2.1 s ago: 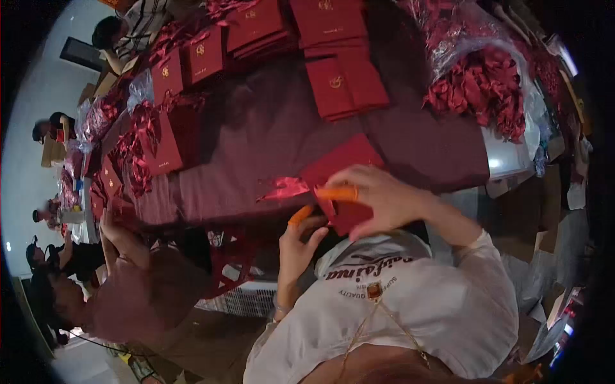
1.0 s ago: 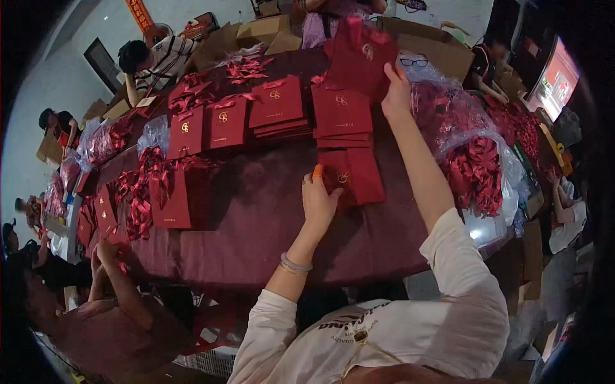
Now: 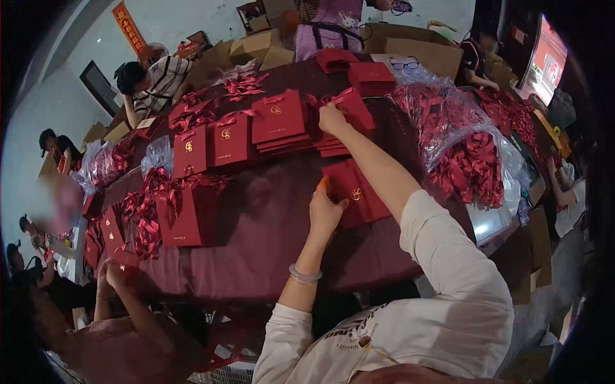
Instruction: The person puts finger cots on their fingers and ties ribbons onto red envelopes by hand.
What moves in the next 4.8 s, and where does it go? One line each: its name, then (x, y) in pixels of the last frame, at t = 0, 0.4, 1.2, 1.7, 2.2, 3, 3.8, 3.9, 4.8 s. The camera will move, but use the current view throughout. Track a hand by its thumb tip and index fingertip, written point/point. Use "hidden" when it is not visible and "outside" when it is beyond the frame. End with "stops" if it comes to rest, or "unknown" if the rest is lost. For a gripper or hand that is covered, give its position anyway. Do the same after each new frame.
red paper gift bag with gold logo: (351, 111) (340, 116) (368, 133) stops
red paper gift bag with gold logo: (357, 194) (363, 193) (381, 212) (377, 222) (379, 220) (379, 243) stops
red satin ribbon: hidden hidden hidden (437, 192) (421, 222) (420, 228) (412, 229) (412, 229) (403, 223)
left hand: (346, 201)/(325, 177) (345, 197)/(327, 180) (360, 210)/(347, 194) (359, 213)/(346, 203) (360, 216)/(352, 200) (361, 259)/(347, 234) (362, 275)/(348, 242) (363, 275)/(348, 242) (356, 271)/(347, 247)
right hand: (322, 119)/(323, 113) (325, 98)/(324, 91) (466, 197)/(464, 189) (450, 198)/(447, 192) (386, 249)/(384, 242) (382, 253)/(383, 245) (373, 266)/(375, 258) (373, 264)/(375, 257) (367, 265)/(369, 258)

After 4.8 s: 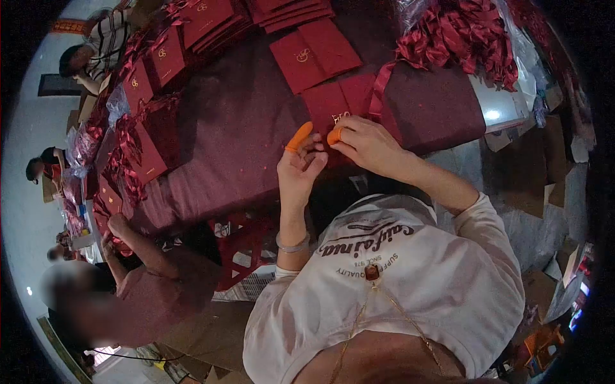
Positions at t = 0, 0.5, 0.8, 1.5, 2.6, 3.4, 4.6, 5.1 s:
red paper gift bag with gold logo: (348, 117) (352, 119) (352, 119) (344, 119) (353, 139) (352, 142) stops
red satin ribbon: (379, 91) (385, 91) (385, 91) (339, 146) (352, 152) (347, 164) (346, 148) (344, 149)
left hand: (325, 157)/(310, 128) (325, 156)/(318, 121) (326, 155)/(325, 116) (270, 181)/(266, 166) (316, 144)/(288, 126) (324, 152)/(291, 126) (307, 140)/(303, 124) (307, 148)/(303, 145)
right hand: (336, 149)/(339, 139) (345, 147)/(346, 137) (343, 148)/(344, 137) (338, 156)/(331, 116) (350, 108)/(342, 101) (329, 136)/(326, 127) (329, 105)/(321, 106) (334, 97)/(322, 110)

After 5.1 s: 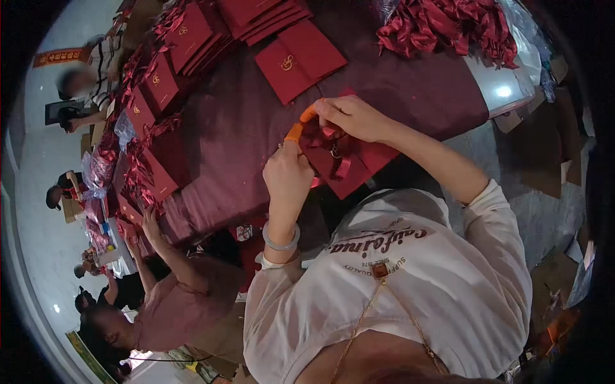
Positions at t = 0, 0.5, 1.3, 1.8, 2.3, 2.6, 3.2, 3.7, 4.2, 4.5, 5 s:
red paper gift bag with gold logo: (350, 146) (346, 147) (346, 146) (347, 147) (330, 132) (326, 132) stops
red satin ribbon: (336, 154) (315, 160) (318, 166) (291, 166) (277, 157) (269, 152) stops
red satin ribbon: hidden hidden hidden hidden (410, 50) (376, 72) (364, 80) (356, 84) stops
left hand: (300, 157)/(295, 154) (273, 185)/(258, 169) (287, 200)/(285, 194) (324, 184)/(332, 171) (298, 156)/(282, 145) (299, 177)/(281, 166) (244, 182)/(232, 175) (313, 169)/(294, 151) (310, 167)/(299, 158) stops
right hand: (315, 106)/(309, 118) (313, 114)/(307, 121) (315, 124)/(308, 123) (317, 127)/(308, 121) (424, 64)/(420, 51) (360, 137)/(346, 134) (315, 143)/(305, 139) (313, 145)/(307, 137) (315, 149)/(311, 141) (318, 156)/(315, 147) (320, 157)/(317, 149)

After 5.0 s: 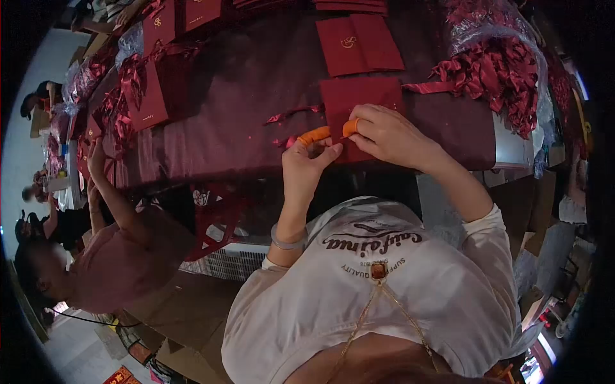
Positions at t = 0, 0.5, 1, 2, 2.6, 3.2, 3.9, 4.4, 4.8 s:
red paper gift bag with gold logo: (363, 119) (359, 116) (365, 116) (365, 117) (370, 118) (374, 122) (374, 120) (378, 125) (377, 129)
red satin ribbon: (423, 88) (418, 91) (423, 99) (422, 107) (425, 108) (428, 107) (363, 144) (377, 137) (398, 130)
left hand: (340, 148)/(329, 134) (341, 149)/(329, 134) (339, 151)/(330, 137) (338, 149)/(329, 135) (337, 153)/(331, 136) (339, 151)/(342, 137) (287, 158)/(281, 150) (282, 150)/(272, 134) (349, 130)/(330, 107)
right hand: (356, 140)/(355, 131) (352, 139)/(356, 131) (355, 152)/(352, 143) (351, 150)/(347, 141) (355, 144)/(355, 136) (364, 156)/(360, 126) (359, 158)/(358, 121) (417, 112)/(430, 105) (444, 103)/(440, 100)

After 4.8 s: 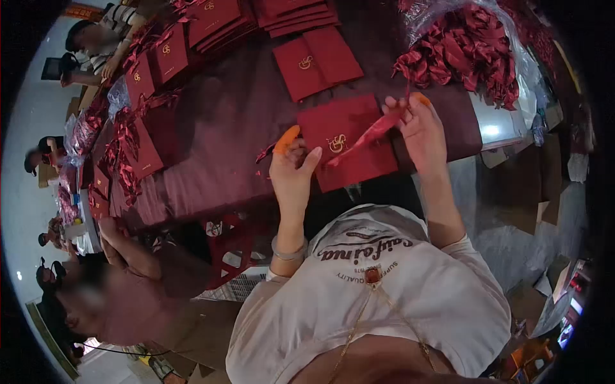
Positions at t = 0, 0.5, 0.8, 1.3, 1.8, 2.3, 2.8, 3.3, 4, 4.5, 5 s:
red paper gift bag with gold logo: (347, 142) (342, 144) (341, 144) (342, 142) (346, 144) (349, 148) (347, 155) stops
red satin ribbon: (365, 139) (342, 164) (340, 162) (341, 164) (341, 163) (344, 161) (335, 160) (314, 160) (318, 159) stops
left hand: (319, 149)/(298, 132) (316, 156)/(293, 136) (317, 156)/(293, 137) (319, 158)/(293, 137) (319, 158)/(296, 140) (309, 152)/(295, 131) (290, 158)/(286, 132) (287, 186)/(281, 175) (322, 185)/(302, 168) (317, 192)/(301, 176) (304, 195)/(294, 188)
right hand: (406, 99)/(402, 97) (329, 124)/(324, 116) (322, 131)/(323, 124) (325, 139)/(324, 133) (317, 135)/(320, 127) (318, 131)/(310, 122) (329, 117)/(313, 114) (320, 133)/(309, 127) (328, 165)/(313, 134) (341, 167)/(321, 129) (340, 171)/(318, 132)

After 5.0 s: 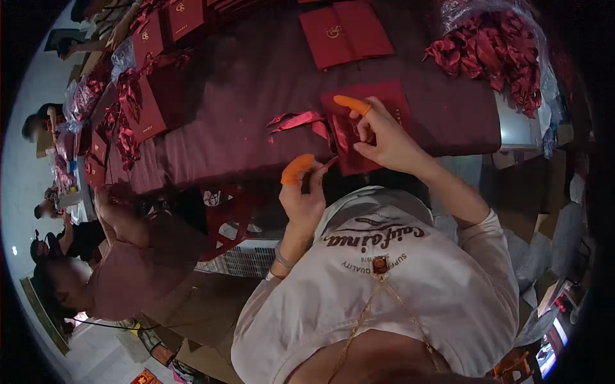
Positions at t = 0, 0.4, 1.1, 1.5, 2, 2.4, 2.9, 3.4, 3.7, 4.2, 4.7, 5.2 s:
red paper gift bag with gold logo: (368, 128) (368, 127) (361, 137) outside outside stops
red paper gift bag with gold logo: (345, 34) (345, 34) (345, 34) (345, 34) (345, 34) (356, 52) (360, 94) (359, 96) (359, 94) (357, 95) (352, 94) (367, 90)
red satin ribbon: (338, 137) (336, 136) (332, 132) (326, 14) outside outside outside outside outside outside outside hidden
red satin ribbon: hidden hidden hidden hidden hidden hidden (473, 95) (451, 104) (449, 117) (444, 101) (411, 100) (437, 102)
left hand: (320, 169)/(311, 160) (319, 176)/(307, 162) (296, 151)/(291, 145) (292, 28)/(261, 21) (329, 44)/(296, 30) (340, 76)/(324, 42) (338, 105)/(311, 85) (328, 104)/(306, 88) (324, 105)/(305, 90) (324, 107)/(306, 93) (322, 109)/(302, 91) (348, 116)/(316, 88)
right hand: (360, 148)/(343, 103) (360, 143)/(348, 101) (371, 137)/(360, 83) unknown

